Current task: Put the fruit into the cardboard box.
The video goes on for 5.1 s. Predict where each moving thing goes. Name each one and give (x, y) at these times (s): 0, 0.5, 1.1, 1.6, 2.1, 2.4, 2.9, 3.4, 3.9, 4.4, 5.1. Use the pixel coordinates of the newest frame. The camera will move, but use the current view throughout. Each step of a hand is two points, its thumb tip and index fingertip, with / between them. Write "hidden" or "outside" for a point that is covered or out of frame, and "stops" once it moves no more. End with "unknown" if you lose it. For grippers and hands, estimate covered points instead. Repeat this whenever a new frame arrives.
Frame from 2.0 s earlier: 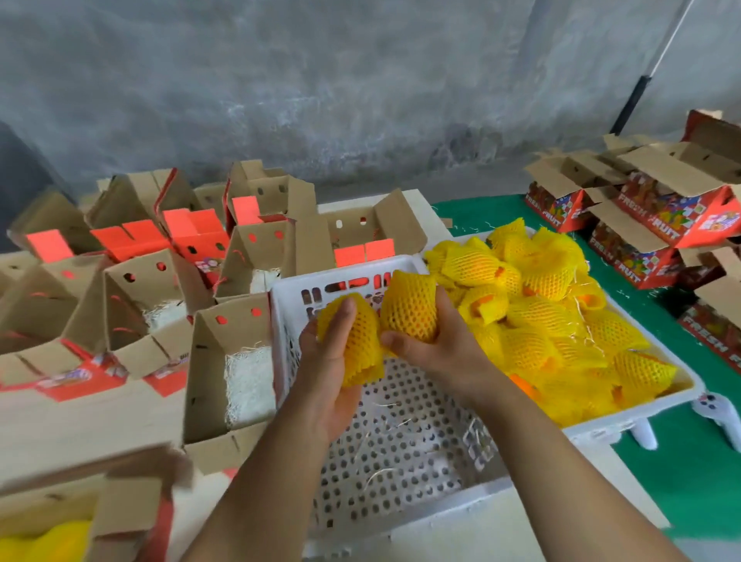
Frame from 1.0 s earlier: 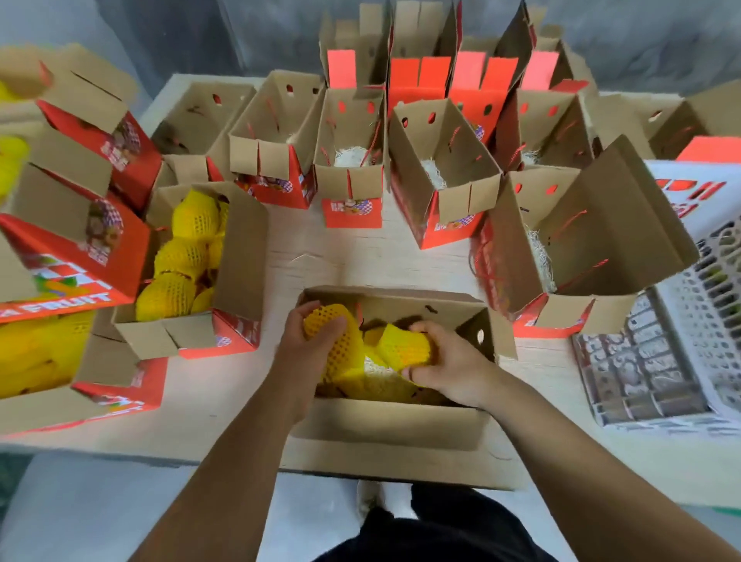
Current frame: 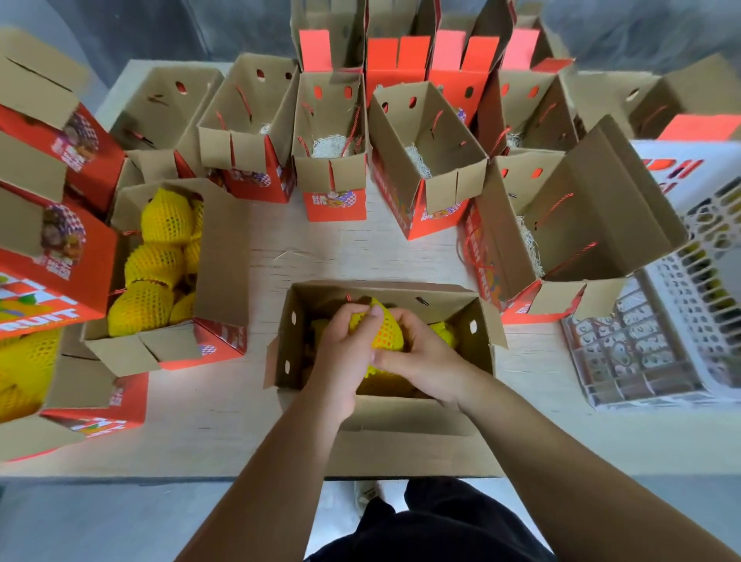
orange in yellow foam net: hidden hidden hidden hidden hidden hidden outside outside outside outside (495, 271)
orange in yellow foam net: hidden hidden hidden hidden hidden hidden hidden hidden outside outside (571, 235)
left hand: (380, 304)/(380, 306) (355, 343)/(359, 340) (372, 336)/(379, 333) outside outside outside outside outside outside outside (535, 274)/(472, 241)
right hand: (367, 358)/(373, 324) (442, 368)/(424, 367) (421, 377)/(420, 369) outside outside outside outside outside outside outside (579, 222)/(544, 218)

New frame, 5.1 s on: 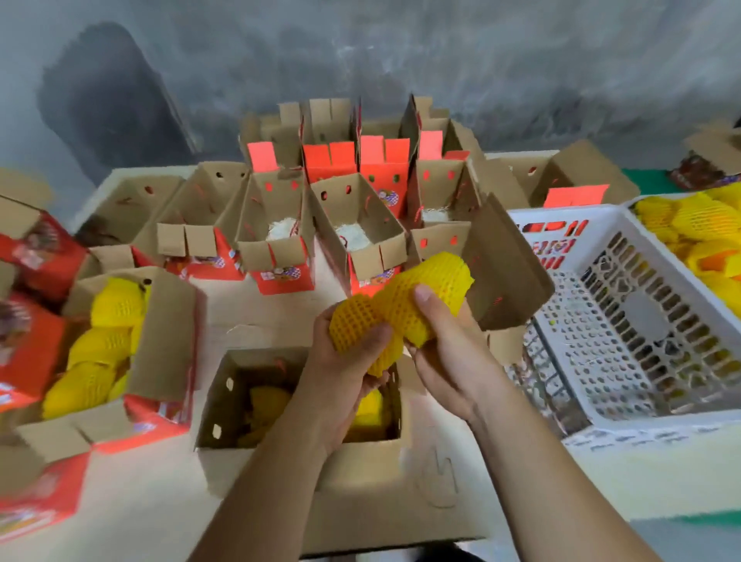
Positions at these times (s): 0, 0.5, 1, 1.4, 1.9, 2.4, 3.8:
open cardboard fruit box: (303, 423) (303, 423) (303, 423) (303, 423) (303, 423) (303, 423) (297, 403)
orange in yellow foam net: (361, 330) (214, 368) (224, 369) (261, 372) (274, 385) (288, 392) (240, 400)
orange in yellow foam net: (426, 295) (303, 375) hidden hidden hidden hidden hidden
left hand: (388, 330)/(358, 305) (241, 362)/(204, 347) (259, 375)/(223, 348) (291, 376)/(259, 358) (257, 357)/(278, 366) (257, 408)/(264, 375) (249, 291)/(256, 295)
right hand: (417, 286)/(414, 282) (292, 358)/(298, 372) (272, 402)/(275, 408) (292, 409)/(282, 396) (280, 395)/(300, 370) (292, 379)/(313, 385) (329, 384)/(333, 361)

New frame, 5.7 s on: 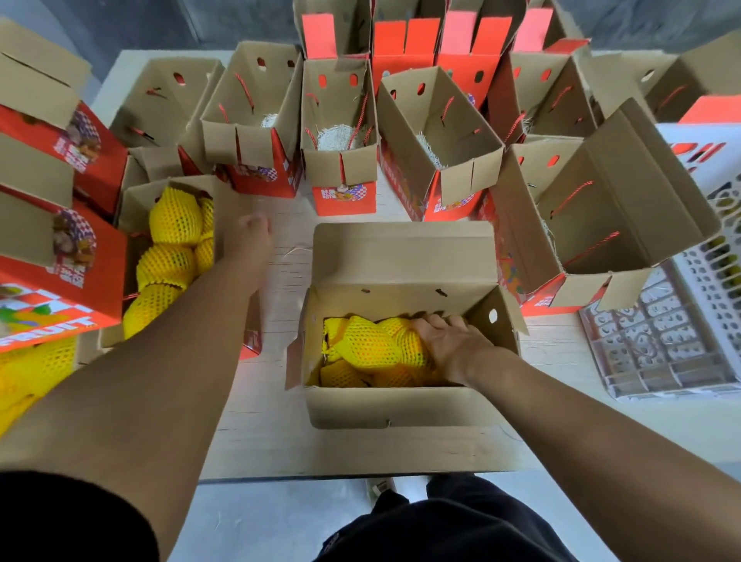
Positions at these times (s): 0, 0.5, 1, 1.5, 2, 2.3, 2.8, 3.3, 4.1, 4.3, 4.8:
orange in yellow foam net: (365, 344) (365, 344) (392, 330) (397, 332) (388, 330) stops
orange in yellow foam net: hidden hidden hidden hidden hidden hidden hidden outside outside outside (739, 252)
left hand: (257, 217)/(267, 222) (356, 361)/(382, 327) (326, 342)/(351, 312) (379, 337)/(377, 317) (519, 293)/(523, 289) (732, 264)/(740, 265) outside outside outside outside outside/(728, 219)
right hand: (430, 367)/(410, 321) (429, 369)/(418, 318) (393, 350)/(409, 317) (417, 335)/(415, 317) (521, 304)/(511, 282) (738, 272)/(734, 250) outside outside outside outside outside

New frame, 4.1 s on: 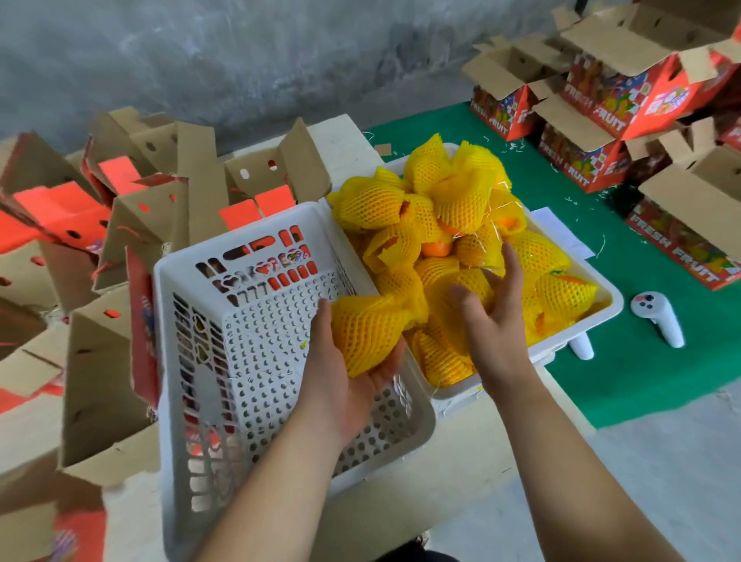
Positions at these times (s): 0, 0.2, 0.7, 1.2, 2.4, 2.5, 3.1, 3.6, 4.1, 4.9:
orange in yellow foam net: (370, 328) (329, 347) outside outside outside outside hidden hidden hidden hidden
orange in yellow foam net: (461, 307) (388, 324) (48, 474) outside outside outside outside outside outside outside
left hand: (336, 295)/(369, 309) (302, 312)/(330, 311) outside/(8, 435) outside outside outside outside outside outside outside
right hand: (457, 285)/(502, 242) (374, 319)/(395, 271) (16, 496)/(66, 409) outside outside outside outside outside outside outside

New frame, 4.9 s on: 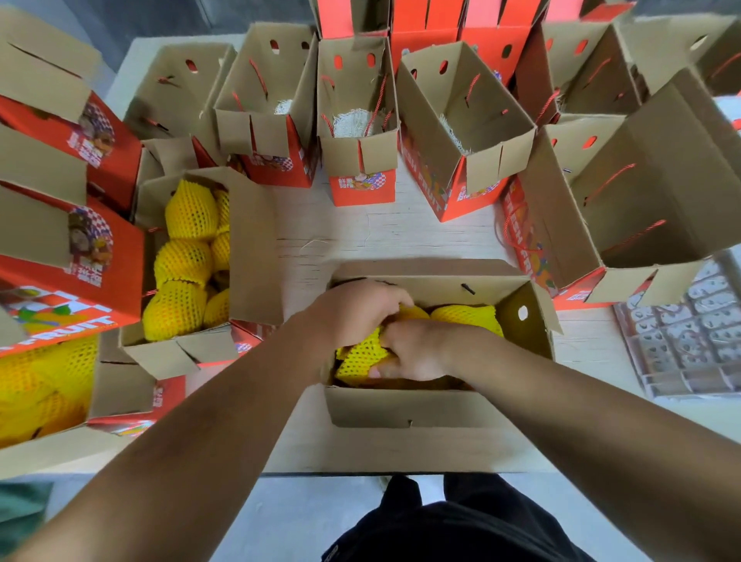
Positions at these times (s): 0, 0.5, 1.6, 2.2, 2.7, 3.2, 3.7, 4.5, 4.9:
orange in yellow foam net: hidden hidden hidden outside outside outside outside outside (655, 220)
left hand: (387, 311)/(407, 305) (362, 313)/(385, 307) outside outside outside outside outside outside (708, 180)/(661, 170)
right hand: (372, 370)/(393, 348) (372, 354)/(388, 350) outside outside outside outside outside outside outside

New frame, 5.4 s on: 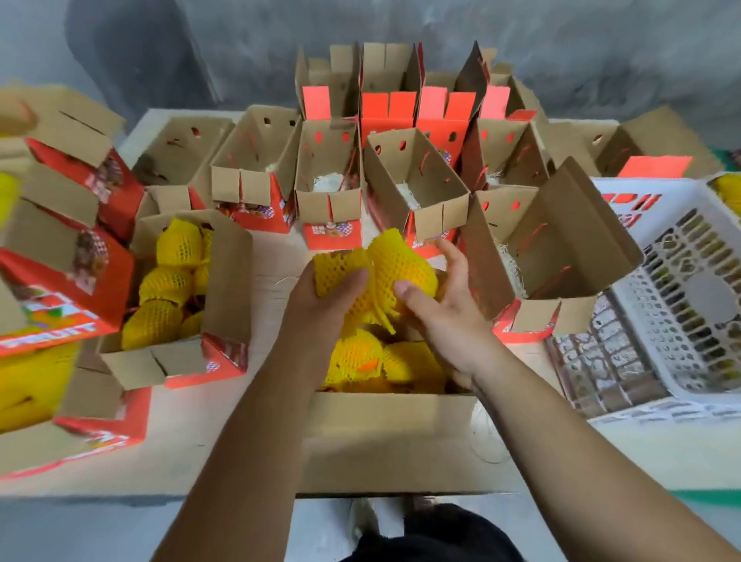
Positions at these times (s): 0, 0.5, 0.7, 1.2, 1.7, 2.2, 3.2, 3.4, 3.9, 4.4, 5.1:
orange in yellow foam net: (345, 284) (324, 332) (332, 334) (434, 299) (419, 344) hidden hidden hidden hidden hidden hidden
orange in yellow foam net: (399, 276) (364, 374) (360, 379) (373, 371) (373, 371) hidden hidden hidden hidden hidden hidden
left hand: (362, 269)/(352, 253) (335, 302)/(315, 292) (349, 312)/(336, 303) (400, 292)/(406, 284) (404, 331)/(409, 321) (425, 328)/(429, 329) outside outside outside outside outside
right hand: (398, 281)/(422, 248) (373, 387)/(368, 368) (359, 389)/(359, 381) (430, 311)/(437, 282) (440, 377)/(416, 368) (441, 340)/(432, 326) outside outside outside outside outside

